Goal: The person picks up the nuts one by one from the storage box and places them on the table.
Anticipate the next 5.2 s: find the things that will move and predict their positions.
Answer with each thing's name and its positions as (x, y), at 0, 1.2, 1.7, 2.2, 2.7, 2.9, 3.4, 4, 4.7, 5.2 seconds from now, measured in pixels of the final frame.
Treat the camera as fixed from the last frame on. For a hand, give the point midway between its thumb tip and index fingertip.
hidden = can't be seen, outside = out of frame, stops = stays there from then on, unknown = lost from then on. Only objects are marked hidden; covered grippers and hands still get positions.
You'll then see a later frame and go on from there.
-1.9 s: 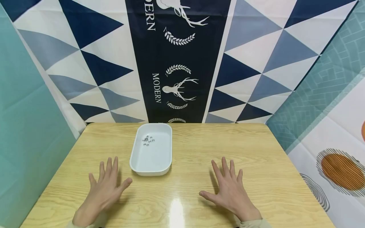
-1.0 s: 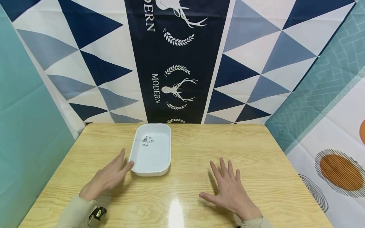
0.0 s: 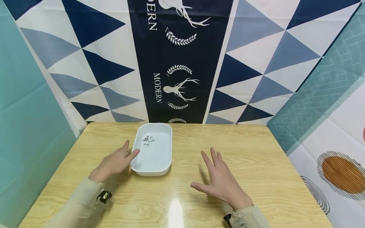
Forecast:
right hand: (203, 167) (188, 163) (184, 163) (188, 164) (189, 165) (188, 165) (186, 159) (179, 145) (177, 127) (173, 118)

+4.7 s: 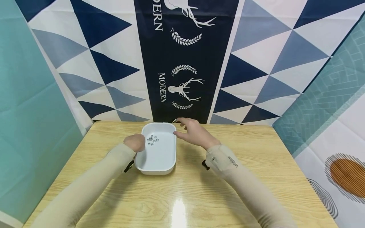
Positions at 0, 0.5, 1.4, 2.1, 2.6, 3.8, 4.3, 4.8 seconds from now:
right hand: (181, 126) (178, 118) (169, 116) (163, 125) (163, 131) (164, 145) stops

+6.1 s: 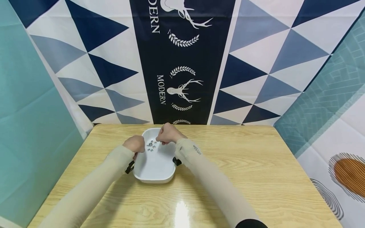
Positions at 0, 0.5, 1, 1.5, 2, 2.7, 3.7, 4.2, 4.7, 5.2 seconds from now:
small metal hex nut: (157, 141) (169, 133) (187, 133) (198, 140) (202, 145) stops
right hand: (165, 140) (176, 132) (196, 133) (207, 140) (212, 145) (212, 147) (206, 136) (203, 128) (193, 124) (177, 123)

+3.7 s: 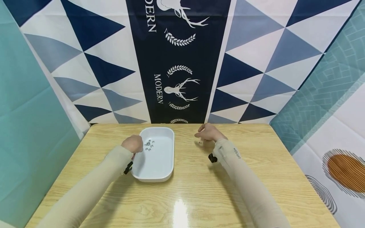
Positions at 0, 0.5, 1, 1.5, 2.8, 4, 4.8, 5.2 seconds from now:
right hand: (203, 134) (200, 127) (190, 123) (174, 122) (156, 136) (158, 147) (159, 144) (161, 140)

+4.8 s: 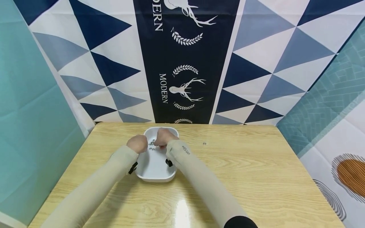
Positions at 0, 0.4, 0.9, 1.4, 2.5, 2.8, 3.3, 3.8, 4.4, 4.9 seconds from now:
small metal hex nut: (156, 145) (158, 141) (171, 135) (184, 136) (205, 143) stops
right hand: (163, 144) (165, 140) (179, 135) (191, 135) (211, 143) (216, 144) (216, 145) (216, 145) (215, 142) (211, 136)

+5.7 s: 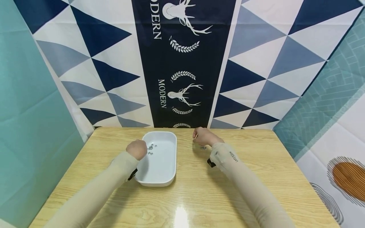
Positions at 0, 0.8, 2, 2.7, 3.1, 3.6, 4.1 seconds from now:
right hand: (200, 140) (186, 136) (167, 133) (162, 141) (156, 146) (159, 150) (161, 150)

